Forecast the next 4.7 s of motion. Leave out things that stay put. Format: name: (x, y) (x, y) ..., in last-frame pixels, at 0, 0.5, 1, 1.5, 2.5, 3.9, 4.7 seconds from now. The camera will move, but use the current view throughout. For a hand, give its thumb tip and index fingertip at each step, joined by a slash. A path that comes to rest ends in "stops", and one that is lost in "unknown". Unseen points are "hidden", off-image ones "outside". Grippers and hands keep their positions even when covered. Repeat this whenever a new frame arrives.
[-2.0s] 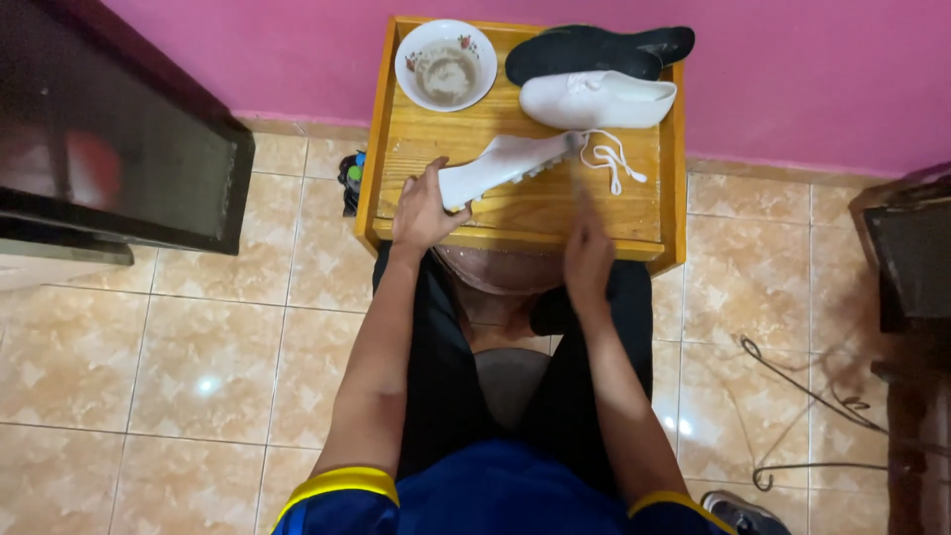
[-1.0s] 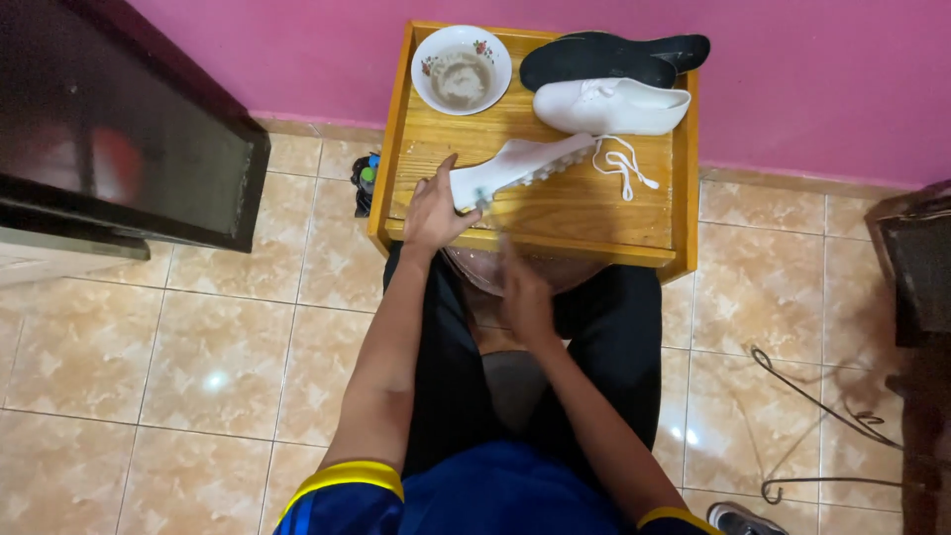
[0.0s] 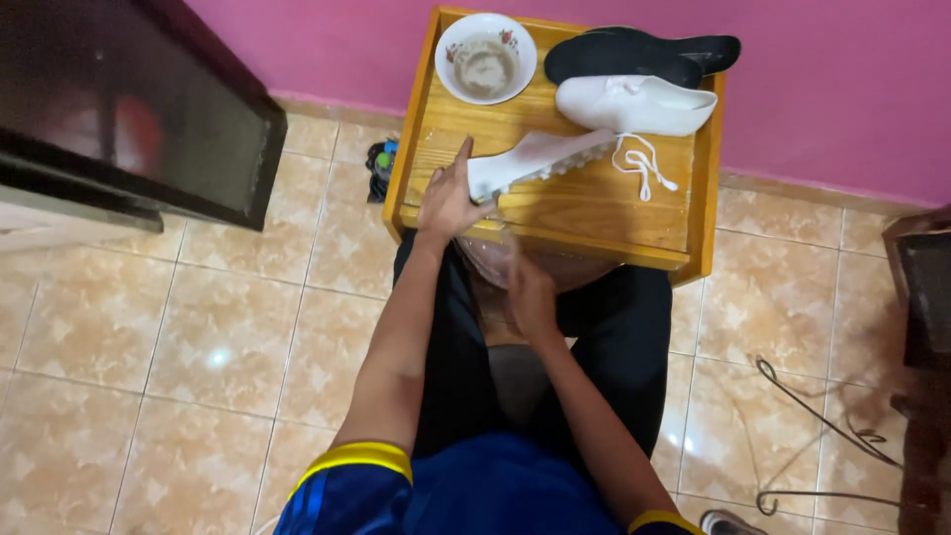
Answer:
toothbrush: (504, 224) (515, 210) (539, 202) (542, 205) (522, 210) (607, 181) (601, 181)
right hand: (506, 266)/(505, 248) (523, 255)/(525, 230) (540, 247)/(540, 232) (542, 244)/(539, 229) (530, 249)/(528, 236) (604, 222)/(605, 202) (596, 225)/(594, 211)

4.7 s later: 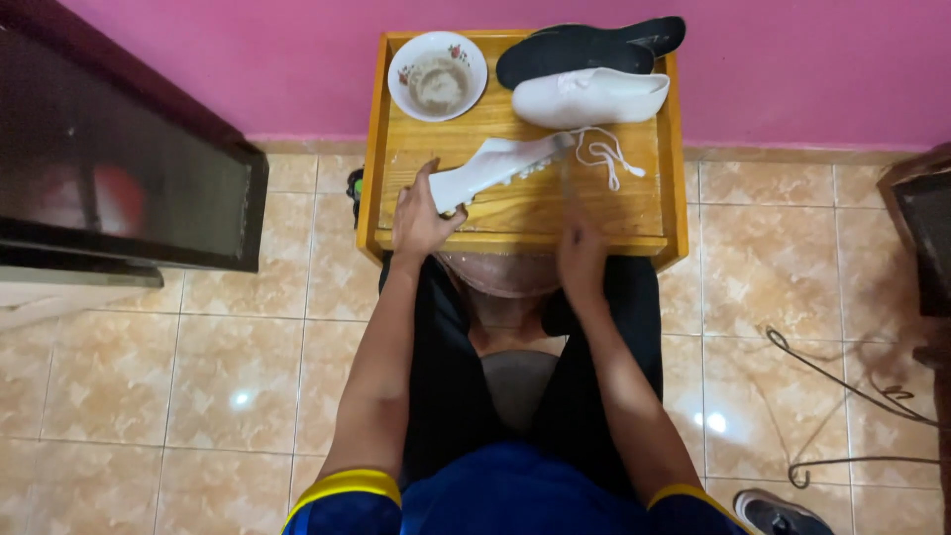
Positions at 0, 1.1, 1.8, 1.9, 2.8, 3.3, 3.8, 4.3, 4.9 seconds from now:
toothbrush: (566, 175) (540, 188) (475, 232) (487, 213) (480, 218) (482, 224) (562, 181) (550, 198) (576, 180)
right hand: (568, 220)/(564, 206) (545, 232)/(541, 210) (487, 269)/(483, 241) (502, 253)/(496, 230) (496, 259)/(492, 236) (507, 271)/(505, 260) (567, 222)/(566, 198) (556, 228)/(552, 216) (575, 218)/(577, 198)

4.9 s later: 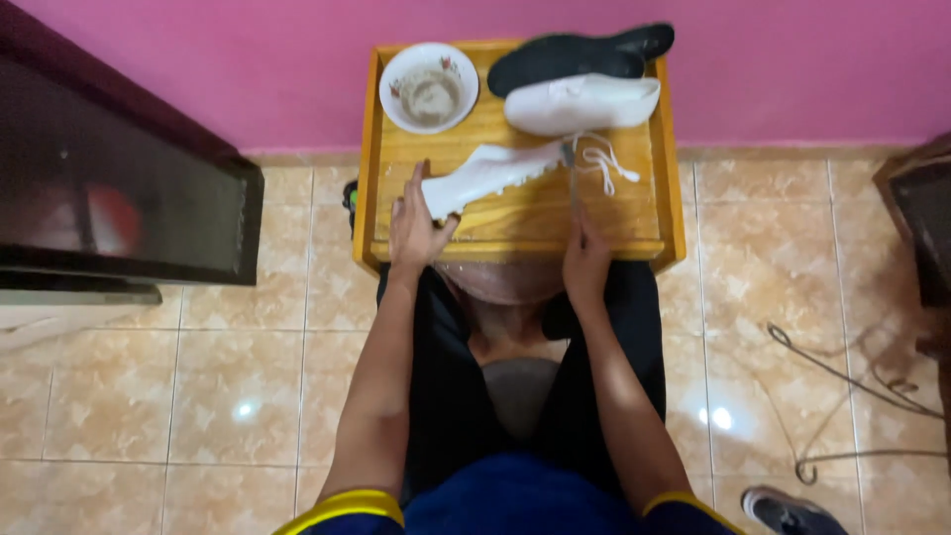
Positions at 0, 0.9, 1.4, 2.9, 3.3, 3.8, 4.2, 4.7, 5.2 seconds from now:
toothbrush: (574, 183) (494, 214) (499, 224) (483, 218) (475, 226) (531, 202) (500, 213) (553, 185) (573, 167)
right hand: (574, 221)/(576, 201) (511, 259)/(506, 234) (503, 264)/(498, 245) (498, 257)/(495, 232) (492, 265)/(485, 237) (533, 239)/(529, 224) (520, 253)/(512, 236) (558, 233)/(554, 221) (575, 205)/(577, 186)

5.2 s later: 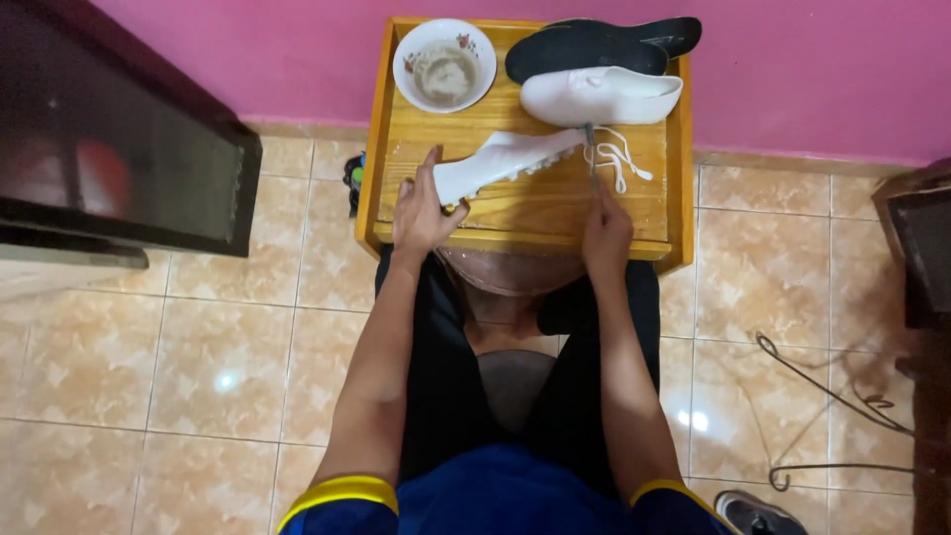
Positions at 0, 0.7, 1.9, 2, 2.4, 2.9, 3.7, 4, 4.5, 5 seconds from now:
toothbrush: (593, 162) (553, 185) (472, 222) (493, 212) (487, 207) (513, 202) (477, 218) (491, 205) (539, 193) (579, 167)
right hand: (592, 200)/(595, 182) (559, 229)/(557, 210) (487, 265)/(478, 232) (502, 255)/(495, 245) (496, 254)/(493, 231) (520, 243)/(516, 227) (498, 259)/(489, 223) (506, 247)/(504, 218) (542, 241)/(539, 249) (580, 212)/(579, 186)

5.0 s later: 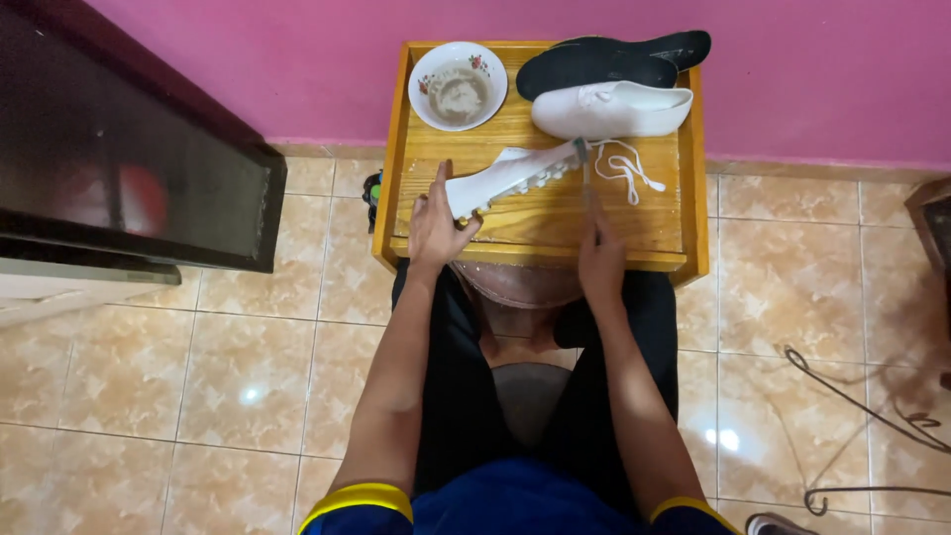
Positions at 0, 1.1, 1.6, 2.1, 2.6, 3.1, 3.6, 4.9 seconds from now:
toothbrush: (587, 178) (589, 174) (568, 194) (500, 224) (503, 229) (494, 229) (519, 207) (495, 217)
right hand: (588, 222)/(588, 197) (588, 219)/(586, 207) (572, 240)/(570, 224) (505, 272)/(500, 262) (508, 266)/(504, 250) (505, 273)/(500, 238) (526, 252)/(526, 225) (504, 261)/(500, 246)

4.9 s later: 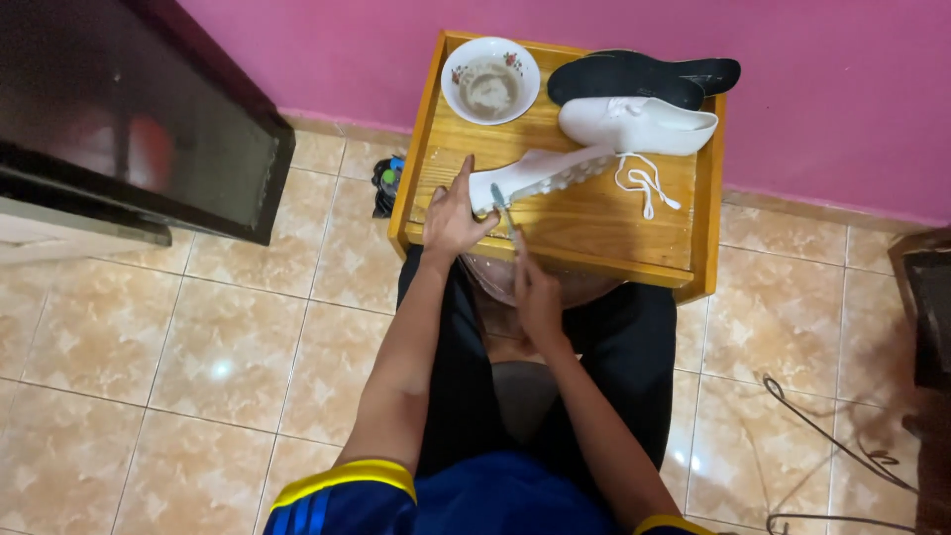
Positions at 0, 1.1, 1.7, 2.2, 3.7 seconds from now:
white soccer cleat: (536, 174) (534, 175) (522, 169) (525, 172) (509, 164)
toothbrush: (510, 221) (504, 235) (598, 208) (570, 185) (592, 171)
right hand: (514, 266)/(511, 251) (509, 277)/(506, 262) (604, 239)/(598, 239) (579, 212)/(575, 191) (595, 209)/(596, 174)

